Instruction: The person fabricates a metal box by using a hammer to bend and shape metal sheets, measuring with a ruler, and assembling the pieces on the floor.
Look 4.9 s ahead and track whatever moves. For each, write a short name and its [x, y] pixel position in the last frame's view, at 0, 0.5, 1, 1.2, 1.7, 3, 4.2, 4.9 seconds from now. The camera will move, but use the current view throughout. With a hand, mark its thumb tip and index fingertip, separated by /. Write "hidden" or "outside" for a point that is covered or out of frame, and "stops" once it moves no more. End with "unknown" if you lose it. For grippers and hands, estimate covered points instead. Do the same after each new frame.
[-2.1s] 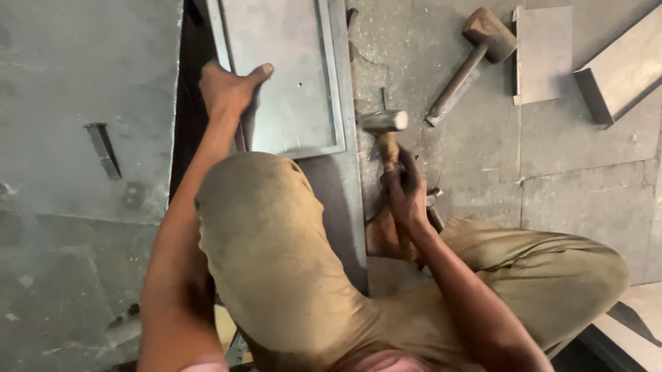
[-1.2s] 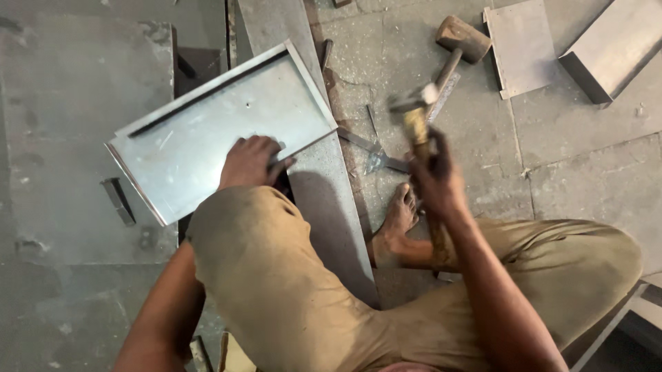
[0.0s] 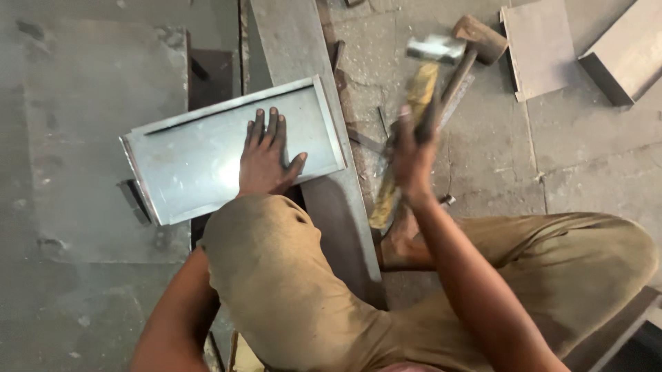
shallow sheet-metal tray with folded edges: [234, 151] [236, 151] [236, 151] [233, 152] [232, 149] [230, 168] [232, 159] [225, 155]
steel hammer with yellowish wooden handle: [422, 88] [340, 78] [342, 77] [347, 90] [383, 179] [357, 107] [377, 150] [391, 175]
left hand: [304, 155]/[280, 118] [306, 156]/[284, 116] [305, 154]/[284, 114] [304, 154]/[284, 113] [301, 150]/[283, 118] [282, 106]/[251, 131] [261, 92]/[240, 119] [253, 82]/[242, 96]
right hand: [392, 121]/[408, 98] [349, 101]/[350, 58] [344, 103]/[342, 56] [352, 121]/[350, 77] [379, 199]/[393, 172] [361, 117]/[350, 81] [363, 167]/[377, 142] [383, 197]/[395, 163]

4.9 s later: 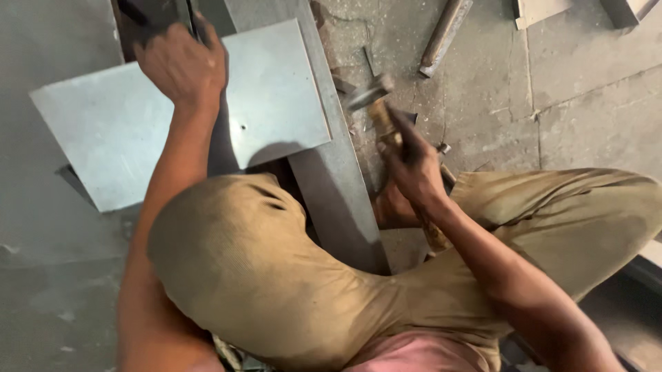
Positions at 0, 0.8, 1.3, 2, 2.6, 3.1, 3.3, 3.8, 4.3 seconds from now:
shallow sheet-metal tray with folded edges: [188, 116] [184, 111] [181, 114] [180, 114] [170, 117] [160, 118] [158, 116] [160, 119] [156, 113]
steel hammer with yellowish wooden handle: [384, 122] [366, 155] [368, 112] [348, 71] [339, 121] [336, 132] [337, 136] [356, 194] [356, 194]
left hand: [206, 16]/[195, 37] [287, 109]/[267, 63] [290, 110]/[270, 63] [293, 109]/[274, 63] [291, 107]/[271, 60] [288, 103]/[267, 56] [288, 101]/[268, 55] [215, 65]/[168, 33] [232, 156]/[222, 141]
right hand: [379, 147]/[390, 107] [374, 167]/[367, 136] [357, 132]/[368, 98] [342, 93]/[351, 58] [348, 127]/[355, 102] [340, 147]/[349, 115] [345, 155]/[350, 119] [420, 93]/[422, 86] [422, 45]/[447, 35]

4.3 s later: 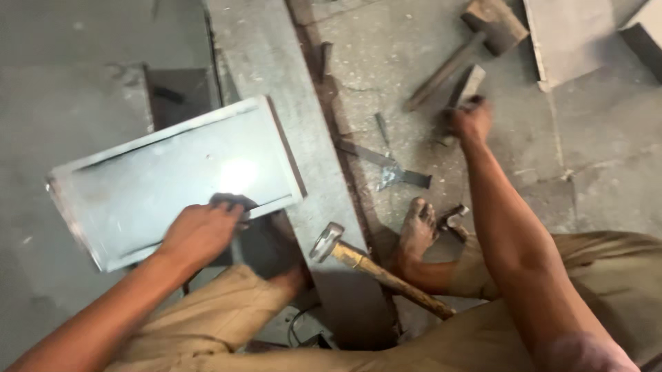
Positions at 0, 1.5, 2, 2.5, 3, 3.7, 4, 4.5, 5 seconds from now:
steel hammer with yellowish wooden handle: [360, 261] [386, 267] [388, 231] [313, 193] hidden hidden hidden hidden hidden
wide-bladed dark steel chisel: [401, 176] [445, 137] [236, 154] [245, 151] [259, 139] [265, 138] [267, 135] [260, 140] [266, 132]
short flat steel bar: [463, 98] [314, 171] stops
left hand: [244, 221]/[237, 205] [442, 139]/[431, 122] [246, 111]/[224, 110] [270, 115]/[264, 116] [289, 121]/[286, 119] [294, 119]/[291, 117] [296, 121]/[291, 116] [293, 118]/[290, 121] [301, 114]/[296, 120]
right hand: [443, 104]/[470, 93] [366, 269]/[380, 261] [399, 238]/[418, 207] [362, 202]/[379, 142] [226, 54]/[157, 136] [189, 101]/[155, 8] [299, 86]/[301, 41] [192, 92]/[213, 51] [146, 176]/[118, 140]

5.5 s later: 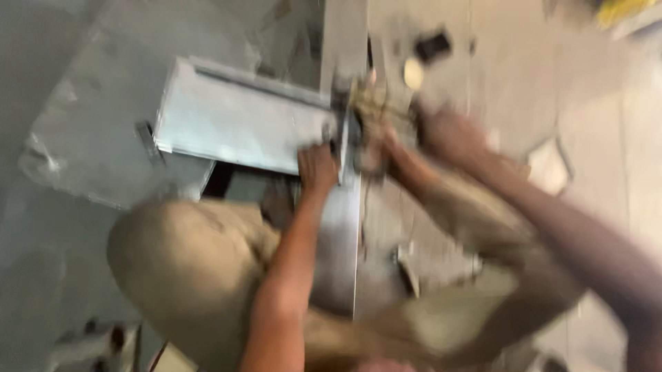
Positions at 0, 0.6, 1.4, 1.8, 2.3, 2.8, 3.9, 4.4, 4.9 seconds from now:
steel hammer with yellowish wooden handle: [378, 109] [345, 148] [487, 12] [337, 135] [343, 146] [415, 161] [385, 184] [464, 55] outside
wide-bladed dark steel chisel: [331, 139] [317, 153] [322, 149] [324, 151] [327, 160] [312, 145] [321, 129] [321, 136] [324, 138]
left hand: [338, 151]/[329, 149] [332, 163]/[319, 156] [335, 155]/[326, 160] [337, 156]/[322, 155] [336, 159]/[325, 163] [319, 140]/[311, 130] [333, 119]/[319, 123] [332, 133]/[321, 139] [336, 136]/[325, 140]
right hand: [410, 122]/[421, 105] [385, 160]/[381, 148] [297, 115]/[312, 76] [400, 151]/[396, 134] [372, 182]/[385, 158] [402, 221]/[411, 214] [386, 213]/[398, 195] [464, 5]/outside outside

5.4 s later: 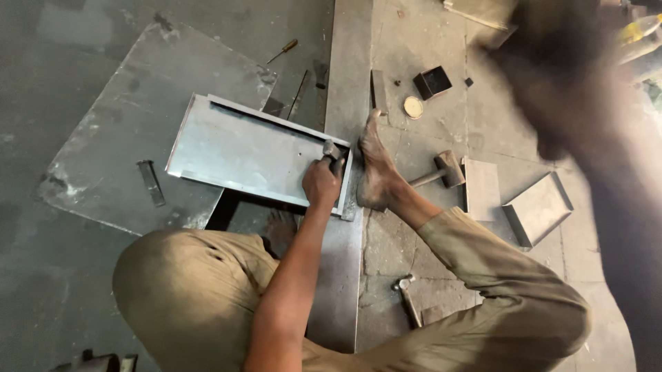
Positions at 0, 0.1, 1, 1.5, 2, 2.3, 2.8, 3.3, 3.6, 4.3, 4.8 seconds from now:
shallow sheet-metal tray with folded edges: [260, 154] [260, 154] [260, 154] [260, 154] [260, 154] [260, 154] [275, 156] [279, 158] [276, 158] [277, 171] [275, 179]
steel hammer with yellowish wooden handle: [502, 41] [556, 69] [358, 132] [387, 180] [410, 180] [436, 225] [414, 216] [411, 210] [369, 215] [375, 229] [363, 253]
wide-bladed dark steel chisel: [334, 157] [334, 168] [328, 191] [337, 171] [334, 162] [345, 264] [339, 259] stops
short flat steel bar: [353, 192] [353, 192] [353, 192] [353, 192] [377, 188] [391, 208] [414, 239] stops
left hand: [343, 159]/[332, 163] [343, 169]/[331, 176] [338, 195]/[329, 200] [331, 174]/[324, 164] [310, 175]/[304, 164] [317, 261]/[320, 250] [311, 200]/[311, 192] [322, 204]/[320, 194] [321, 200]/[319, 190] [322, 221]/[316, 208] [328, 163]/[313, 144]
right hand: [473, 83]/[501, 59] [479, 70]/[511, 32] [393, 170]/[384, 128] [369, 203]/[388, 192] [387, 198]/[403, 192] [417, 227]/[428, 230] [400, 227]/[396, 227] [398, 226]/[395, 222] [374, 231]/[374, 231] [371, 244]/[379, 243] [352, 233]/[362, 233]

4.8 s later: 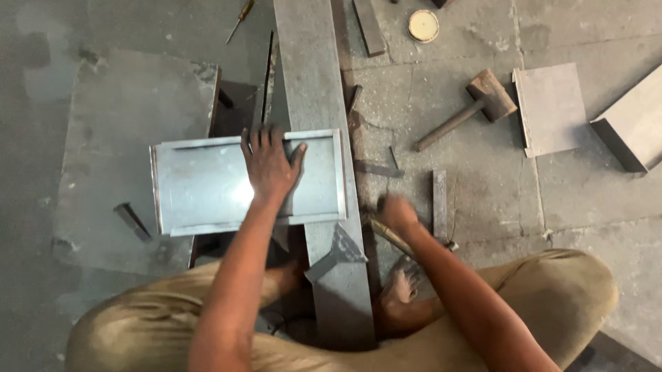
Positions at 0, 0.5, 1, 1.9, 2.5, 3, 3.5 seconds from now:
shallow sheet-metal tray with folded edges: [248, 183] [249, 185] [248, 185] [248, 183] [211, 170] [225, 182] [221, 182]
steel hammer with yellowish wooden handle: [385, 229] [398, 98] [365, 124] [386, 213] [387, 202] [367, 143] [363, 132]
left hand: [303, 147]/[280, 130] [301, 143]/[282, 132] [299, 143]/[281, 133] [301, 148]/[282, 129] [291, 189]/[266, 158] [288, 132]/[271, 147] [286, 132]/[274, 150]
right hand: [366, 210]/[382, 205] [397, 122]/[400, 90] [375, 140]/[362, 119] [381, 219]/[385, 201] [384, 209]/[395, 194] [370, 158]/[367, 132] [367, 137]/[361, 120]

